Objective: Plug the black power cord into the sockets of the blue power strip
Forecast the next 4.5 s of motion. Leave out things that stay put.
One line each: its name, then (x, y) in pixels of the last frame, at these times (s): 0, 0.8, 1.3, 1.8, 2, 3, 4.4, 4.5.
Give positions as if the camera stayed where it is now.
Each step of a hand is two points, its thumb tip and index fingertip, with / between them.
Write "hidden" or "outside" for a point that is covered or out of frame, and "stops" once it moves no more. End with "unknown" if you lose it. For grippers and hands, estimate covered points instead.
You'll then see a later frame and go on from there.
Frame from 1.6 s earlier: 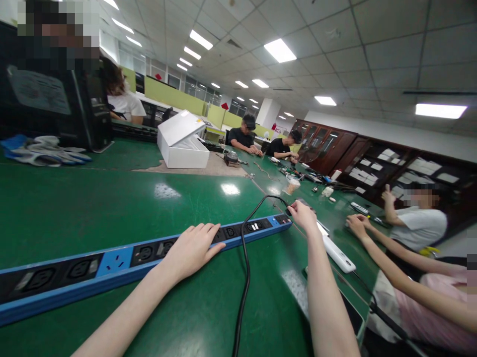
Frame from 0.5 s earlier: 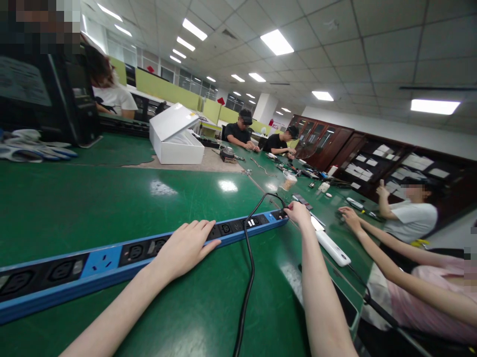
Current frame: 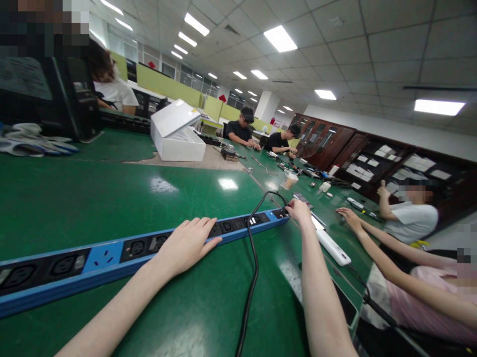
black power cord: (256, 258) (257, 258) (257, 258) (257, 258) (257, 258) (258, 259) (256, 249) (256, 248)

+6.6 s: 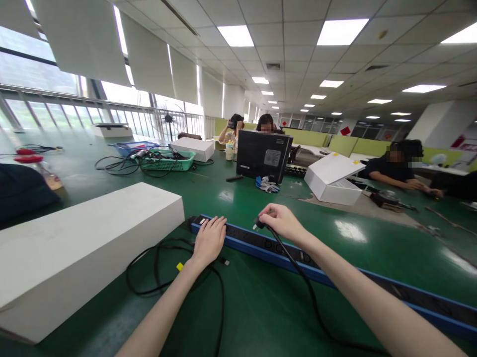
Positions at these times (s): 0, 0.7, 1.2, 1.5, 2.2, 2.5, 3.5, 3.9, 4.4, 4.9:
black power cord: (306, 281) (263, 288) (256, 287) (249, 291) (244, 296) (246, 295) (242, 291) (244, 294) stops
left hand: (225, 228)/(229, 220) (222, 229)/(227, 221) (222, 228)/(227, 221) (222, 229)/(228, 222) (222, 229)/(227, 221) (222, 229)/(227, 221) (215, 228)/(220, 219) (218, 229)/(223, 221) (224, 230)/(227, 221) (225, 230)/(228, 222)
right hand: (262, 218)/(262, 218) (232, 222)/(235, 221) (231, 222)/(233, 223) (231, 222)/(235, 223) (229, 225)/(232, 224) (235, 229)/(232, 228) (235, 235)/(234, 233) (239, 233)/(236, 229) (234, 235)/(232, 231) (234, 234)/(233, 230)

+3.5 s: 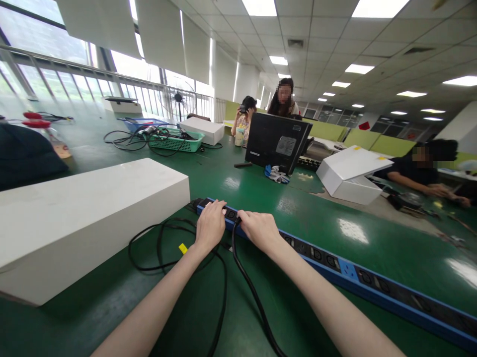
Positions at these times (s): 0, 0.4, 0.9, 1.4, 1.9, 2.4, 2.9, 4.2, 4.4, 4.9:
black power cord: (248, 281) (250, 284) (250, 284) (253, 283) (285, 271) (322, 258) (337, 284) (327, 279) stops
left hand: (223, 212)/(228, 204) (226, 214)/(231, 206) (232, 216)/(236, 207) (233, 216)/(237, 208) (233, 216)/(237, 207) (262, 216)/(268, 213) (264, 228)/(261, 211) (245, 225)/(248, 212) stops
right hand: (243, 222)/(242, 220) (248, 221)/(245, 216) (243, 223)/(240, 218) (243, 221)/(242, 217) (262, 210)/(260, 205) (273, 221)/(267, 218) (276, 228)/(266, 215) (259, 216)/(261, 216) stops

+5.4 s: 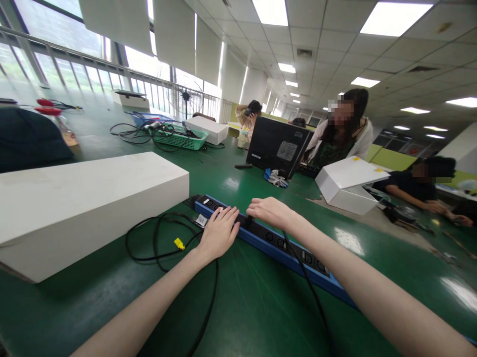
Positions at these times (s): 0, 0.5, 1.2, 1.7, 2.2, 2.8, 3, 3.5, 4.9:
black power cord: (309, 281) (310, 277) (304, 275) (303, 271) (302, 269) (301, 271) (301, 271) (305, 272) (319, 288)
right hand: (254, 216)/(255, 217) (255, 215)/(255, 216) (252, 216)/(254, 217) (253, 214)/(254, 216) (253, 215)/(254, 216) (250, 220)/(252, 220) (250, 218)/(251, 219) (250, 220)/(253, 222) (261, 208)/(257, 207)

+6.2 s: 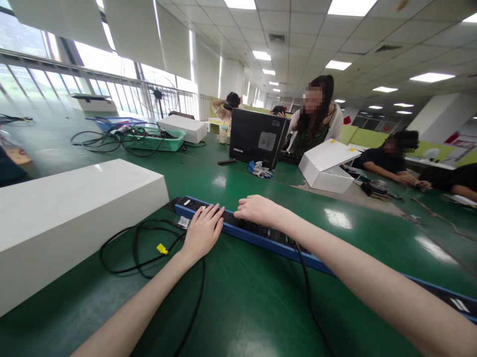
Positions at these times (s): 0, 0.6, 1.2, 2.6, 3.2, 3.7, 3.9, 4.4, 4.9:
black power cord: (306, 278) (307, 278) (306, 279) (307, 279) (304, 271) (338, 298) (314, 296) (303, 295) (294, 295)
left hand: (222, 221)/(228, 208) (230, 228)/(238, 216) stops
right hand: (243, 219)/(243, 219) (242, 220)/(245, 221) (242, 221)/(245, 221) (245, 215)/(246, 216) (294, 192)/(293, 185) (302, 226)/(299, 223) (290, 229)/(290, 230) (283, 226)/(286, 228) (278, 230)/(281, 230)

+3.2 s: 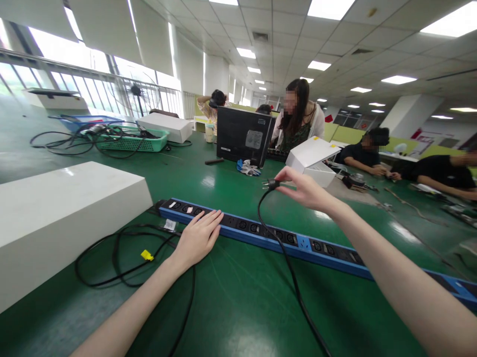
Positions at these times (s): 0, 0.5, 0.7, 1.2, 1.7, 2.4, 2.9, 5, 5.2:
black power cord: (289, 263) (320, 284) (300, 285) (291, 286) (282, 287) (280, 288) (281, 286) (333, 313) (331, 311)
right hand: (278, 189)/(277, 182) (287, 221)/(285, 218) (277, 224)/(277, 225) (270, 222)/(273, 224) (265, 226)/(268, 225) (267, 226)/(269, 227) (268, 226)/(270, 226) (317, 235)/(319, 236) (317, 236)/(318, 237)

